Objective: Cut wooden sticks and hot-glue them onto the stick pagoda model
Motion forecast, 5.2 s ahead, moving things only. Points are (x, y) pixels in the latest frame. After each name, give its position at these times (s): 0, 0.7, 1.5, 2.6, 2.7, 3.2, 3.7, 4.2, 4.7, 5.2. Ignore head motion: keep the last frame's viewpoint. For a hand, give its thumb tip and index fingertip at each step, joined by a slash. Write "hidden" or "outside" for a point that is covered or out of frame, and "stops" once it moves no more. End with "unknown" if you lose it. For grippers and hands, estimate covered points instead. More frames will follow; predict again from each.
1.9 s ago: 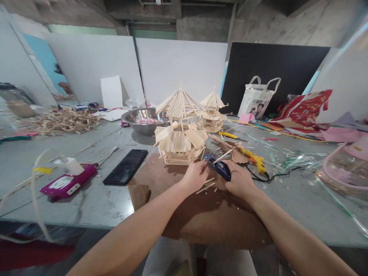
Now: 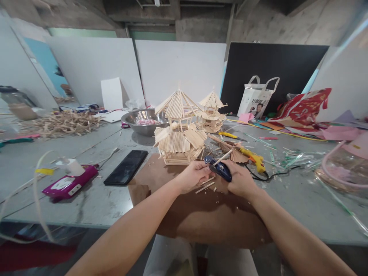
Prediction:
left hand: (214, 168)/(212, 176) (211, 172)/(209, 180) (214, 166)/(218, 170) (213, 166)/(212, 173) (211, 166)/(211, 172) (215, 168)/(213, 176) (213, 167)/(212, 176) (213, 166)/(212, 173) (213, 168)/(211, 177) (210, 164)/(209, 173)

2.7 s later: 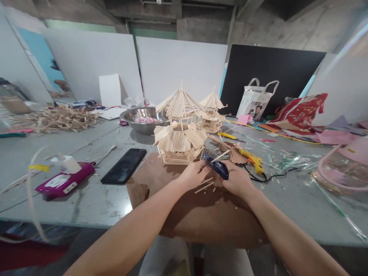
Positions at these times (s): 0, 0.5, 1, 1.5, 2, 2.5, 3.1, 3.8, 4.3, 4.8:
blue-handled cutter: (218, 167) (221, 169) (222, 169) (221, 167) (223, 168) (221, 167) (214, 176) (218, 183) stops
thin wooden stick: (219, 156) (222, 159) (221, 158) (220, 156) (220, 156) (216, 155) (218, 163) (213, 171) (214, 172) (220, 169)
left hand: (211, 167)/(211, 172) (215, 168)/(213, 177) (213, 167)/(211, 176) (213, 166)/(212, 173) (213, 168)/(211, 177) (211, 164)/(209, 174) (211, 168)/(206, 175) (213, 173)/(208, 177) (214, 176)/(209, 180) (210, 169)/(206, 173)
right hand: (222, 177)/(219, 164) (224, 178)/(218, 163) (221, 179)/(218, 169) (222, 177)/(216, 161) (223, 180)/(215, 161) (226, 178)/(218, 162) (215, 185)/(216, 166) (217, 173)/(211, 170) (219, 174)/(213, 176) (221, 168)/(217, 170)

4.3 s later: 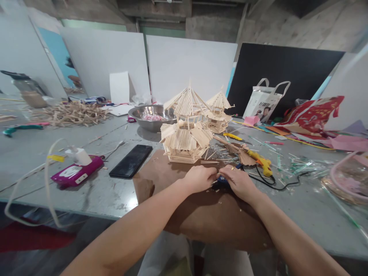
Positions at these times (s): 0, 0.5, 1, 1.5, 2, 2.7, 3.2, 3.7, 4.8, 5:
thin wooden stick: (219, 172) (225, 169) (232, 166) (226, 165) (221, 153) (169, 110) stops
left hand: (219, 176)/(213, 179) (215, 168)/(211, 172) (212, 168)/(208, 172) (221, 171)/(221, 171) (213, 160)/(213, 163) (173, 113)/(174, 118) stops
right hand: (223, 174)/(218, 176) (226, 168)/(222, 169) (236, 159)/(236, 159) (234, 162)/(233, 160) (234, 161)/(231, 158) (230, 167)/(227, 166) stops

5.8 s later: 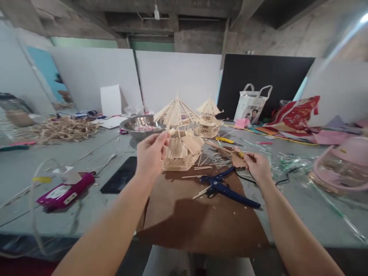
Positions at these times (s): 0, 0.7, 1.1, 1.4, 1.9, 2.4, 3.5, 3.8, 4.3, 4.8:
yellow hot glue gun: (244, 156) (254, 161) (253, 154) (255, 146) (235, 160) (229, 166) (229, 165) (231, 164) (234, 161) (237, 159)
thin wooden stick: (168, 128) (206, 159) stops
left hand: (167, 135)/(170, 138) (202, 163)/(200, 167) (201, 163)/(201, 168) stops
right hand: (243, 156)/(242, 157) (252, 164)/(258, 167) (254, 159)/(253, 163) (249, 154)/(252, 156) (228, 167)/(226, 164) (223, 175)/(222, 170) (223, 174)/(222, 169) (225, 172)/(224, 167) (227, 168)/(226, 164) (231, 164)/(232, 167)

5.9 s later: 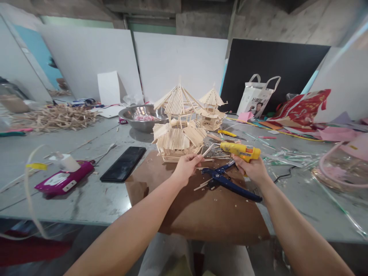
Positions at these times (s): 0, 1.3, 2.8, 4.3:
thin wooden stick: (208, 150) (159, 111) (162, 109) (163, 109)
left hand: (203, 155)/(204, 161) (157, 117)/(162, 122) (164, 113)/(165, 117) (164, 112)/(166, 117)

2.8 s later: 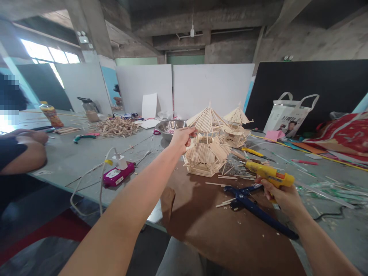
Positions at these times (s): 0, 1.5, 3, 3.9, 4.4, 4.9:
yellow hot glue gun: (271, 175) (271, 175) (271, 174) (297, 171) (287, 181) (289, 178)
left hand: (196, 127)/(197, 131) (197, 127)/(197, 131) (194, 128)/(199, 134) (219, 182)/(220, 184) (218, 185)/(218, 186) (210, 187)/(216, 189)
right hand: (261, 179)/(259, 179) (261, 180)/(260, 180) (261, 178)/(262, 180) (286, 168)/(291, 174) (286, 175)/(289, 177) (283, 176)/(287, 187)

